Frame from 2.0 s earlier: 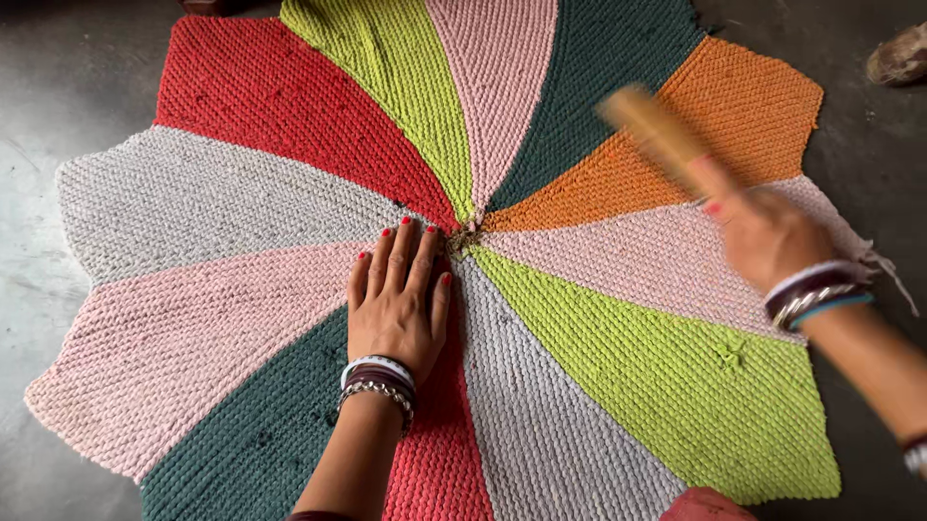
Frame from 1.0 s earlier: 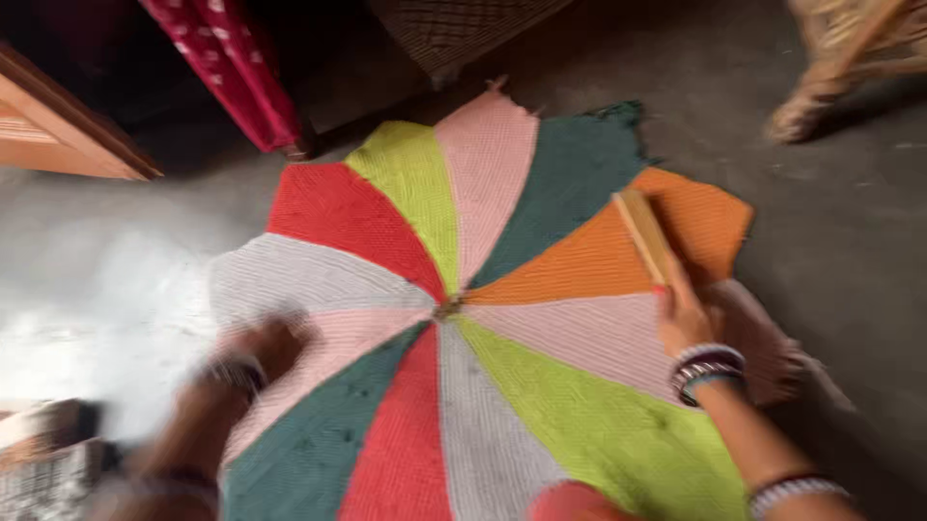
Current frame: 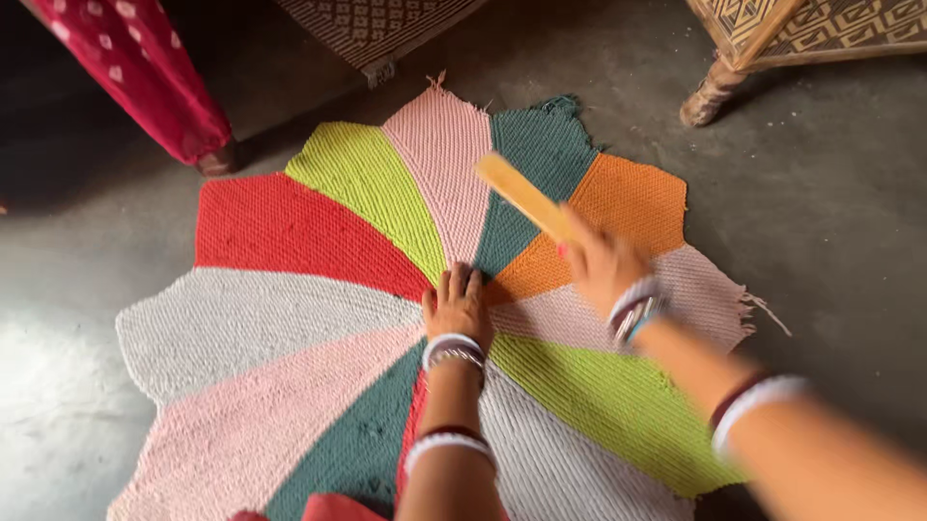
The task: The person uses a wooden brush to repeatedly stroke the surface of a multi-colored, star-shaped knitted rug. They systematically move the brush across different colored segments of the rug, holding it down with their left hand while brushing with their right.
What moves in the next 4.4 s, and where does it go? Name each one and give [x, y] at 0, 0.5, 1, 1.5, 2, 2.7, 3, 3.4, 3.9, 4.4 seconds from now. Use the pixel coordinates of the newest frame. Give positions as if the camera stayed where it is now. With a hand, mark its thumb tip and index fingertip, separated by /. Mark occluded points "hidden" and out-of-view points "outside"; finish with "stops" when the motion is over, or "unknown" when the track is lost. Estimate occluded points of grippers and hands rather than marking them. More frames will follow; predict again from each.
wooden brush: [536, 205] [574, 271] [626, 261] [608, 264] [605, 233] [693, 202] [545, 271] [661, 206] [713, 206] [647, 249]
left hand: [473, 308]/[471, 268] [467, 306]/[459, 266] [456, 306]/[440, 275] [460, 301]/[436, 271] [453, 304]/[428, 274] stops
right hand: [570, 252]/[567, 212] [623, 315]/[627, 314] [655, 312]/[649, 279] [665, 302]/[645, 269] [644, 264]/[632, 232] [680, 225]/[699, 224] [611, 297]/[596, 268] [666, 239]/[673, 214] [710, 246]/[721, 217] [684, 301]/[678, 269]

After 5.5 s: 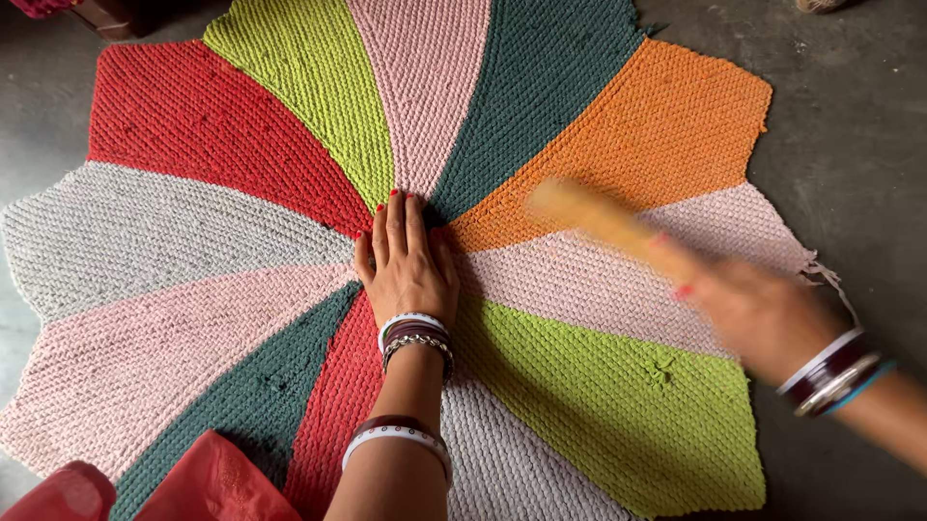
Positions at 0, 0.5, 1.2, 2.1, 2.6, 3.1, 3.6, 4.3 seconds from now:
wooden brush: [616, 229] [617, 204] [617, 196] [717, 136] [618, 127] [542, 218] [558, 205] [579, 246]
right hand: [716, 292]/[710, 278] [700, 289]/[690, 279] [701, 273]/[697, 249] [749, 201]/[768, 192] [670, 191]/[656, 158] [643, 258]/[614, 222] [665, 266]/[656, 256] [693, 299]/[680, 281]

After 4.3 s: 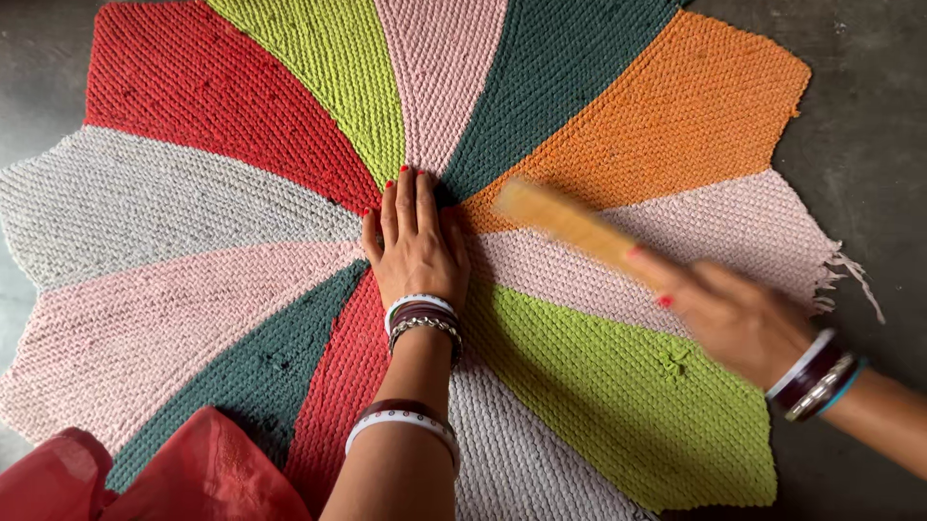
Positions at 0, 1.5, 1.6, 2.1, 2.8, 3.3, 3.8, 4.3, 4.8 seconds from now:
wooden brush: [587, 232] [806, 101] [725, 103] [502, 230] [675, 255] [575, 242] [487, 253] [579, 233] [796, 274]
left hand: [449, 215]/[419, 173] [444, 205]/[413, 164] [443, 204]/[412, 162] [452, 210]/[415, 159] [427, 218]/[420, 166] [375, 237]/[379, 160] [393, 221]/[386, 172] stops
right hand: [702, 286]/[689, 268] [800, 165]/[823, 116] [738, 182]/[761, 134] [552, 325]/[563, 280] [669, 345]/[700, 300] [600, 347]/[616, 312] [542, 361]/[563, 311] [596, 344]/[627, 294] [739, 356]/[781, 329]

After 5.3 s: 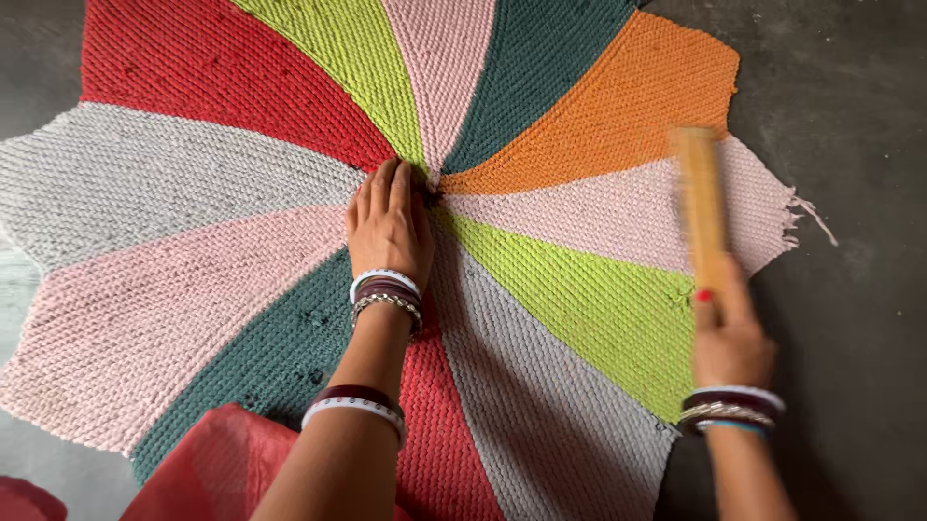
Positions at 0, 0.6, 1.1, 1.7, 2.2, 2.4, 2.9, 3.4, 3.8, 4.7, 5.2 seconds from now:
wooden brush: [704, 214] [693, 202] [557, 165] [596, 200] [556, 194] [652, 216] [481, 212] [713, 195] [650, 121] [649, 55] [691, 62]
multi-colored star-shaped knitted rug: [426, 192] [426, 192] [426, 192] [426, 192] [426, 192] [426, 192] [426, 192] [426, 192] [426, 192] [443, 188] [474, 179]
left hand: [411, 195]/[402, 161] [412, 194]/[403, 162] [408, 196]/[400, 165] [409, 196]/[401, 165] [404, 200]/[395, 167] [402, 201]/[394, 168] [400, 201]/[390, 169] [404, 204]/[394, 170] [401, 197]/[392, 163] [475, 217]/[428, 160] [512, 239]/[472, 172]
right hand: [690, 290]/[721, 250] [676, 272]/[705, 234] [592, 253]/[608, 207] [621, 294]/[644, 256] [597, 295]/[619, 256] [659, 302]/[685, 262] [544, 301]/[557, 254] [697, 274]/[722, 237] [667, 196]/[681, 158] [677, 128]/[690, 75] [702, 143]/[724, 93]

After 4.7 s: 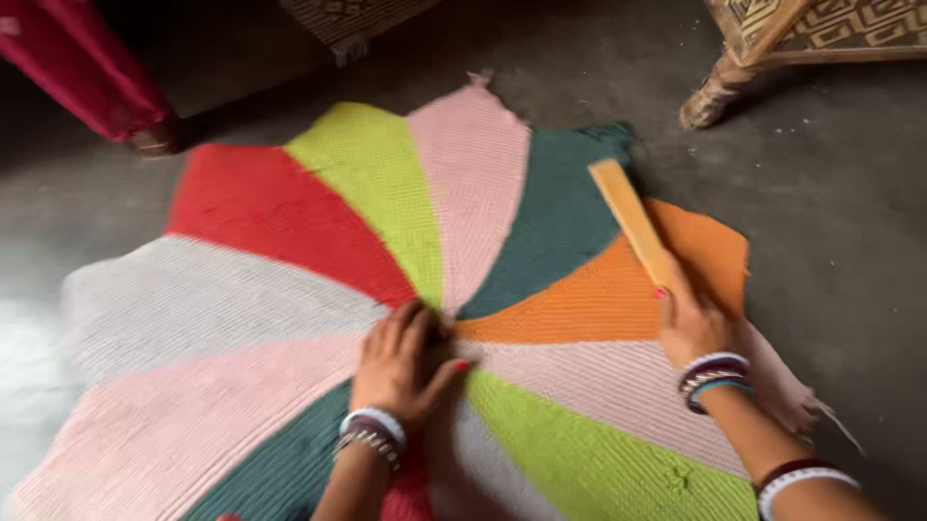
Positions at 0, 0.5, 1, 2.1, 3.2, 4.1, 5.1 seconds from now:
wooden brush: [636, 226] [677, 231] [616, 243] [546, 174] [572, 181] [501, 324] [609, 209]
multi-colored star-shaped knitted rug: [440, 330] [473, 319] [416, 369] stops
left hand: [463, 366]/[428, 308] [495, 391]/[465, 324] [368, 311]/[346, 281] [349, 298]/[327, 267] [343, 299]/[319, 268] stops
right hand: [663, 291]/[673, 246] [691, 303]/[709, 261] [666, 295]/[659, 255] [579, 223]/[571, 188] [617, 227]/[613, 213] [598, 327]/[576, 311] [645, 271]/[638, 245]

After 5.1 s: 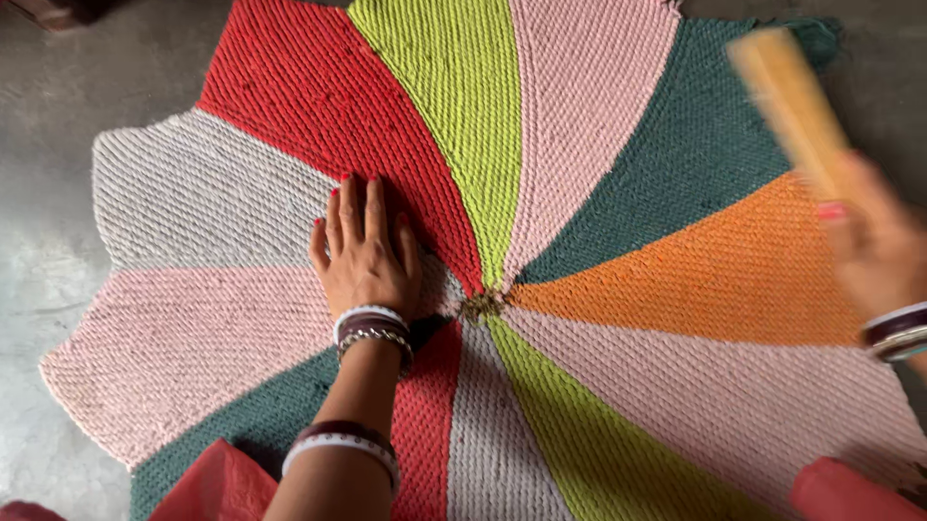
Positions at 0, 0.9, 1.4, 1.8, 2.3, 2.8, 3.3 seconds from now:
wooden brush: [800, 120] [553, 168] [715, 133] [803, 308] [553, 287] [565, 159] [592, 121]
multi-colored star-shaped knitted rug: [482, 304] [482, 304] [483, 310] [493, 361] [478, 388] stops
left hand: [400, 225]/[369, 180] [396, 221]/[365, 177] [404, 227]/[373, 180] [444, 288]/[426, 232] [389, 267]/[361, 225] [380, 265]/[353, 220] [378, 266]/[353, 220]
right hand: [826, 224]/[829, 183] [654, 205]/[650, 193] [774, 220]/[768, 157] [849, 395]/[855, 329] [628, 356]/[613, 291] [618, 238]/[609, 193] [634, 202]/[633, 156]

